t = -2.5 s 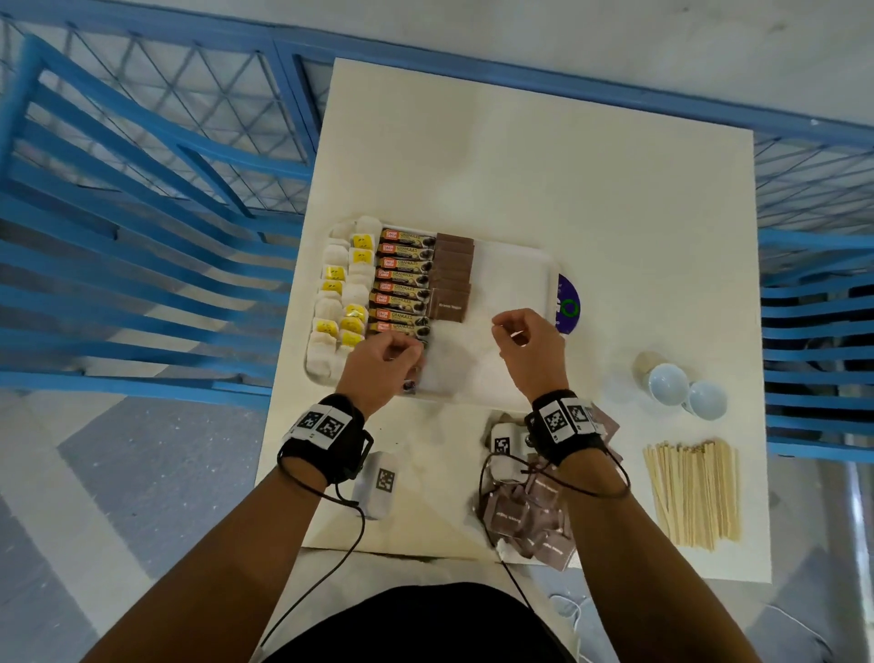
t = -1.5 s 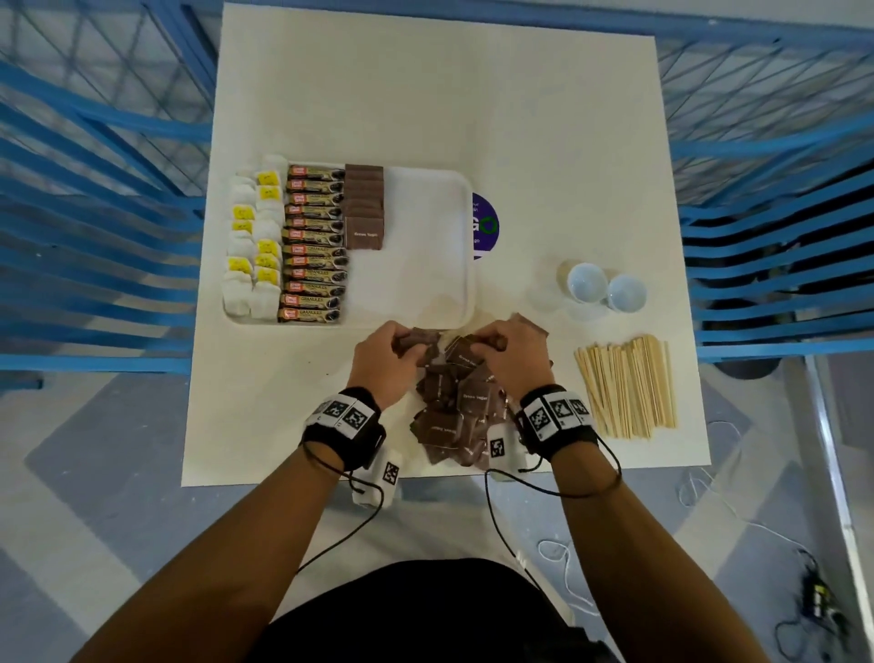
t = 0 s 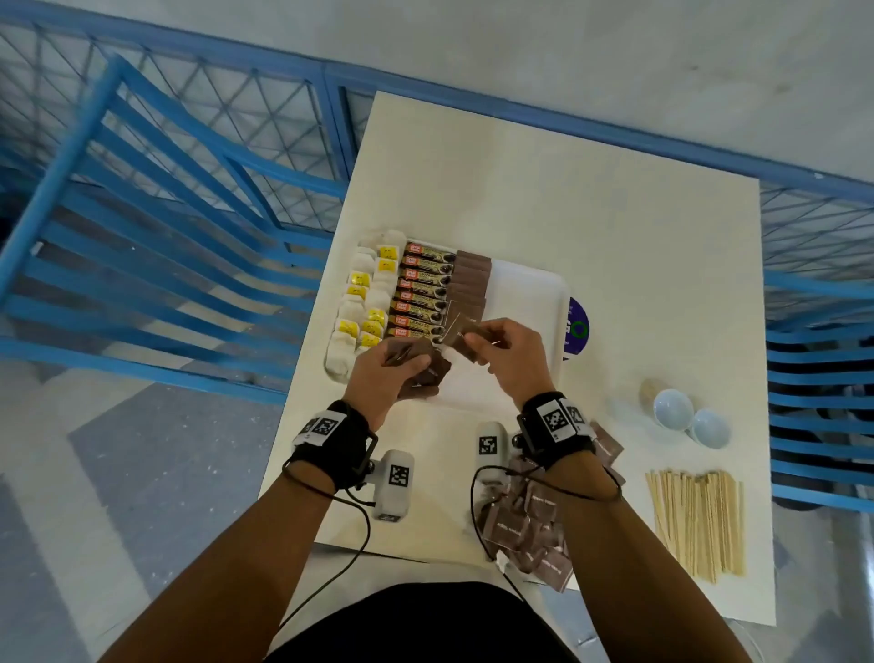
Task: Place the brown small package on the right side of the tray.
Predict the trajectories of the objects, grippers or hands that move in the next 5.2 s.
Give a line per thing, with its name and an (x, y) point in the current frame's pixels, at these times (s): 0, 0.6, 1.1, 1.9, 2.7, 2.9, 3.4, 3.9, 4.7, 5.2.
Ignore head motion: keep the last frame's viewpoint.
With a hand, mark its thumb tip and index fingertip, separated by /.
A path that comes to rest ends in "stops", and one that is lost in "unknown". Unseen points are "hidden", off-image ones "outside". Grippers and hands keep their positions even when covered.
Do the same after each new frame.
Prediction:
stack of brown sugar packets: (415, 364) (389, 359) (391, 359) (401, 367) (392, 368) (393, 367) (404, 365) (406, 371) (395, 380) (399, 374)
brown sugar packet: hidden hidden hidden (435, 357) (460, 330) (459, 327) (461, 327) (461, 327) hidden hidden
brown sugar packet: hidden hidden hidden hidden hidden hidden hidden (429, 349) (458, 339) (459, 334)
left hand: (426, 364)/(423, 349) (390, 360)/(388, 349) (398, 363)/(395, 349) (413, 365)/(409, 350) (398, 365)/(394, 352) (400, 364)/(394, 351) (405, 370)/(404, 354) (413, 355)/(410, 354) (393, 384)/(399, 369) (405, 373)/(408, 364)
right hand: (469, 337)/(475, 333) (463, 326)/(472, 317) (474, 321)/(486, 310) (436, 358)/(442, 352) (457, 332)/(467, 323) (457, 331)/(470, 317) (475, 339)/(478, 336) (435, 353)/(439, 351) (463, 341)/(473, 332) (477, 332)/(486, 324)

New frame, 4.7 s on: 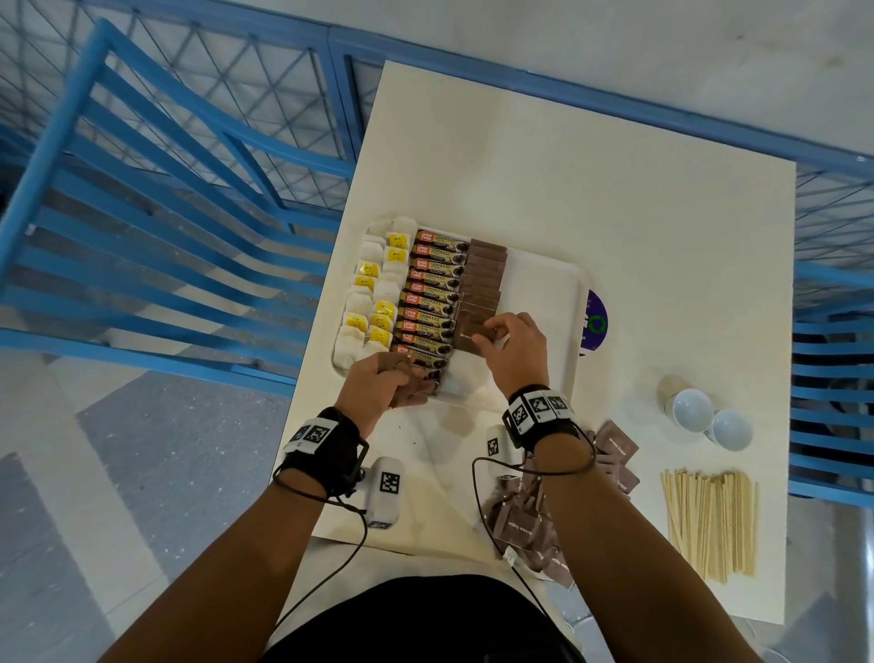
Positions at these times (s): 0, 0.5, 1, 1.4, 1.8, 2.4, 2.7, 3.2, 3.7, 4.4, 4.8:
brown sugar packet: hidden hidden (432, 366) (435, 367) (479, 346) (470, 345) (471, 343) (471, 343) hidden hidden hidden
brown sugar packet: hidden hidden hidden hidden hidden hidden hidden (436, 372) (470, 357) stops
left hand: (403, 382)/(410, 365) (416, 371)/(419, 361) (430, 367)/(426, 361) (423, 364)/(426, 359) (399, 379)/(411, 364) (400, 381)/(409, 366) (418, 378)/(416, 360) (424, 373)/(422, 369) (411, 374)/(414, 380) (437, 404)/(443, 404) (532, 516)/(518, 456)
right hand: (477, 337)/(487, 327) (492, 329)/(501, 320) (439, 359)/(440, 354) (438, 368)/(445, 353) (486, 347)/(490, 341) (474, 346)/(488, 333) (478, 352)/(477, 349) (450, 372)/(454, 368) (478, 358)/(483, 357) (513, 369)/(514, 370) (581, 480)/(577, 454)

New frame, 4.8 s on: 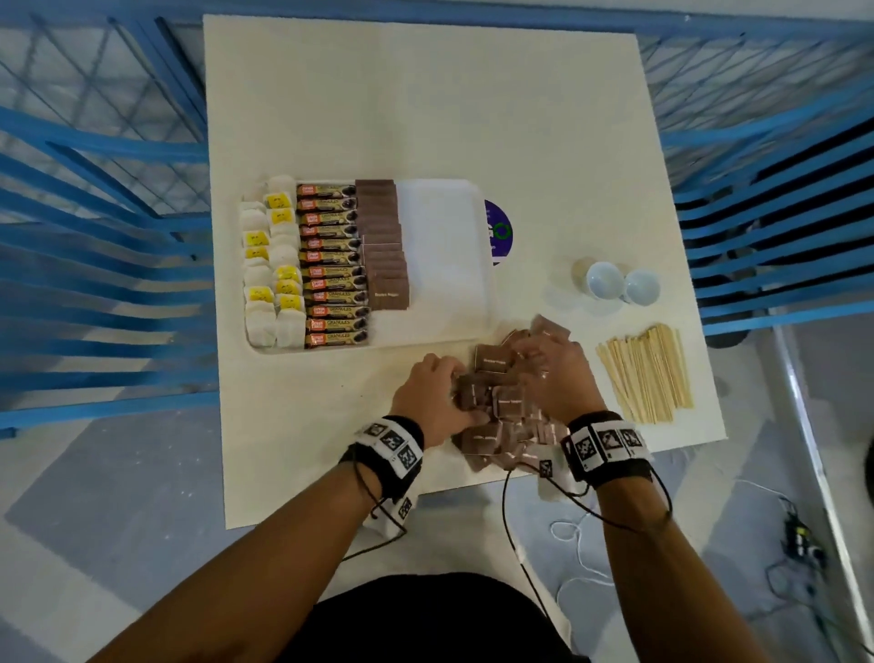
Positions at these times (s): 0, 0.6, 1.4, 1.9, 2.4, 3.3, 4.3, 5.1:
stack of brown sugar packets: (472, 390) (473, 379) (438, 357) (363, 343) (346, 346) (332, 363) stops
brown sugar packet: hidden hidden hidden hidden (368, 310) (387, 306) hidden hidden
left hand: (490, 419)/(463, 373) (468, 393)/(463, 375) (425, 340)/(425, 334) (374, 344)/(374, 323) (347, 326)/(348, 312) (327, 348)/(327, 342) (337, 348)/(333, 342) (332, 366)/(338, 346)
right hand: (525, 373)/(514, 351) (515, 381)/(505, 371) (460, 346)/(460, 329) (382, 323)/(386, 317) (371, 319)/(367, 309) (388, 306)/(392, 295) (388, 312)/(389, 309) (392, 310)/(404, 299)

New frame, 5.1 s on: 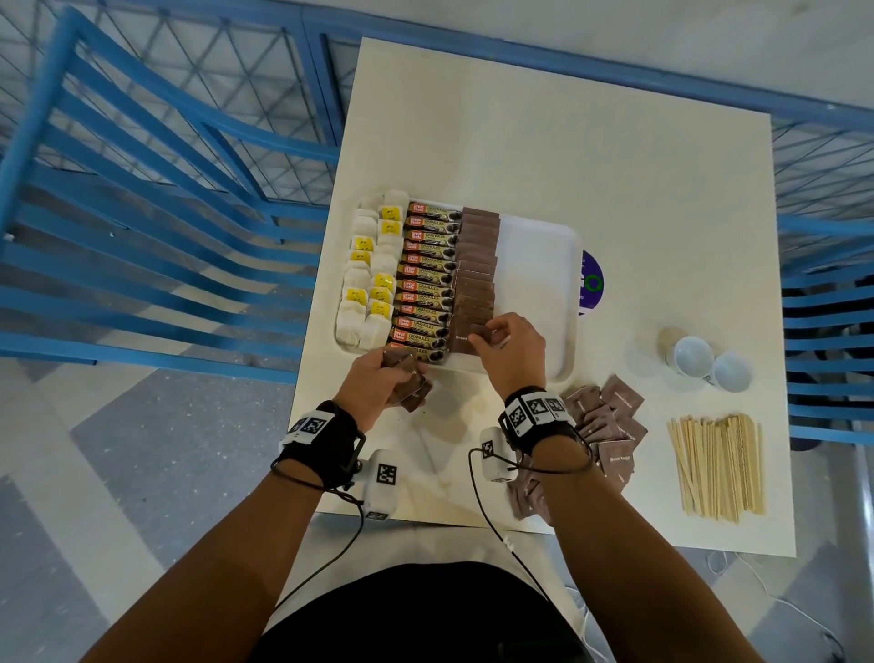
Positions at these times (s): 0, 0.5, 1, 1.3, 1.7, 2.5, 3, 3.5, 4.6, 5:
brown sugar packet: hidden (427, 360) (429, 358) (429, 364) (474, 344) (463, 351) hidden hidden hidden hidden
brown sugar packet: hidden hidden hidden hidden hidden hidden (437, 367) (466, 351) stops
brown sugar packet: hidden hidden hidden hidden hidden hidden (417, 403) (413, 406) (415, 396) (437, 376)
left hand: (407, 379)/(416, 361) (430, 371)/(428, 358) (430, 365)/(425, 360) (425, 361)/(423, 357) (413, 366)/(416, 368) (420, 372)/(419, 359) (427, 378)/(427, 367) (416, 383)/(420, 378) (409, 386)/(421, 369) (430, 357)/(432, 346)
right hand: (473, 338)/(487, 330) (444, 356)/(443, 351) (443, 360)/(445, 359) (432, 365)/(440, 364) (474, 341)/(471, 331) (475, 337)/(475, 328) (447, 347)/(445, 345) (474, 346)/(473, 340) (471, 357)/(478, 331) (445, 367)/(452, 360)

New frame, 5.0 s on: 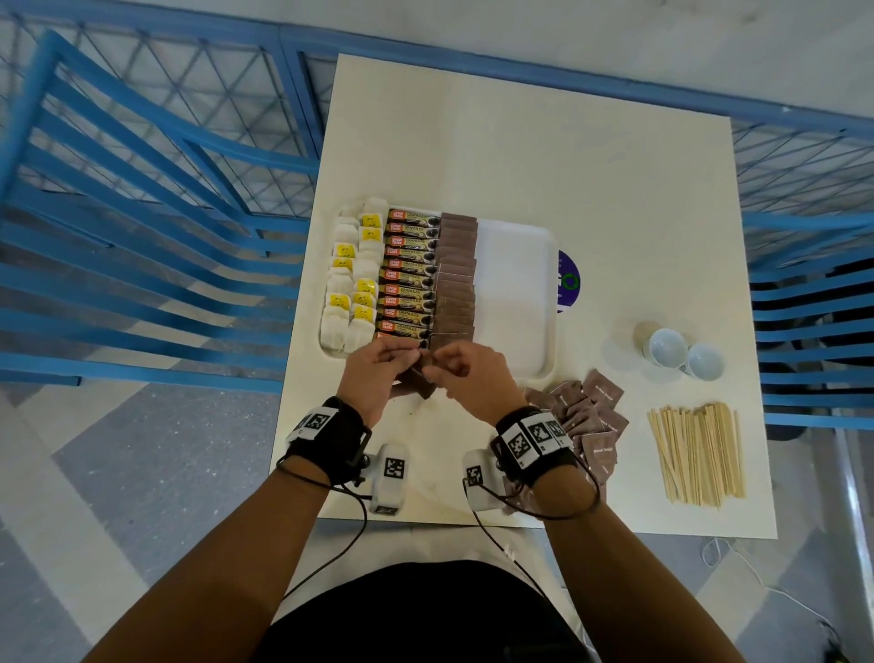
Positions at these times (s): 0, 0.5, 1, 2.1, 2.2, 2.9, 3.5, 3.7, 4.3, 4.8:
brown sugar packet: (421, 376) (474, 322) (504, 231) (494, 234) stops
stack of brown sugar packets: hidden hidden hidden hidden hidden hidden (539, 409) (538, 404) (528, 402) (517, 361)
brown sugar packet: hidden hidden hidden hidden hidden hidden hidden (574, 398) (576, 392) (581, 349)
left hand: (413, 357)/(414, 347) (456, 330)/(460, 330) (460, 314)/(467, 313) (456, 335)/(468, 333) (455, 337)/(466, 333) (459, 339)/(471, 337) (548, 432)/(532, 387) (536, 417)/(530, 386) (529, 407)/(524, 397) (503, 356)/(496, 354)
right hand: (427, 366)/(435, 360) (491, 315)/(489, 312) (513, 229)/(515, 227) (497, 231)/(508, 225) (499, 232)/(510, 225) (516, 230)/(520, 233) (583, 398)/(580, 380) (583, 420)/(577, 382) (572, 405)/(571, 396) (588, 343)/(590, 335)

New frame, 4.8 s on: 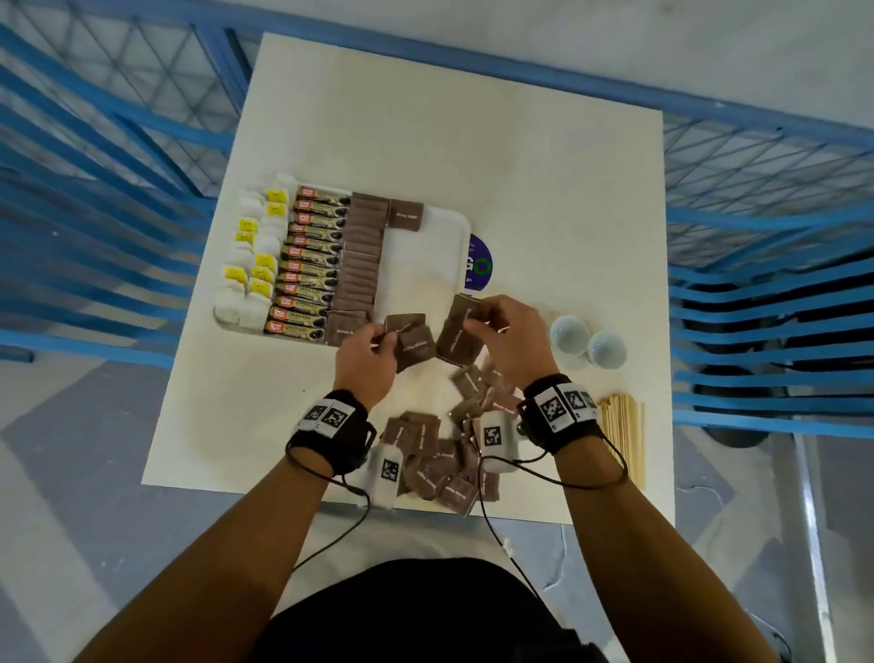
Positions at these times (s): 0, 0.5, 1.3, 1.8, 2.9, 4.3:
stack of brown sugar packets: (410, 340) (382, 306) (353, 306) (361, 294) (349, 299) (340, 296)
brown sugar packet: (463, 328) (425, 264) (411, 270) (387, 269) (405, 218) (400, 207)
left hand: (392, 334)/(391, 333) (375, 299)/(387, 293) (360, 277)/(373, 279) (365, 261)/(370, 267) (351, 296)/(358, 277) (349, 280)/(352, 271)
right hand: (470, 322)/(473, 314) (420, 271)/(425, 270) (415, 264)/(409, 259) (401, 268)/(400, 272) (401, 221)/(415, 212) (407, 227)/(411, 226)

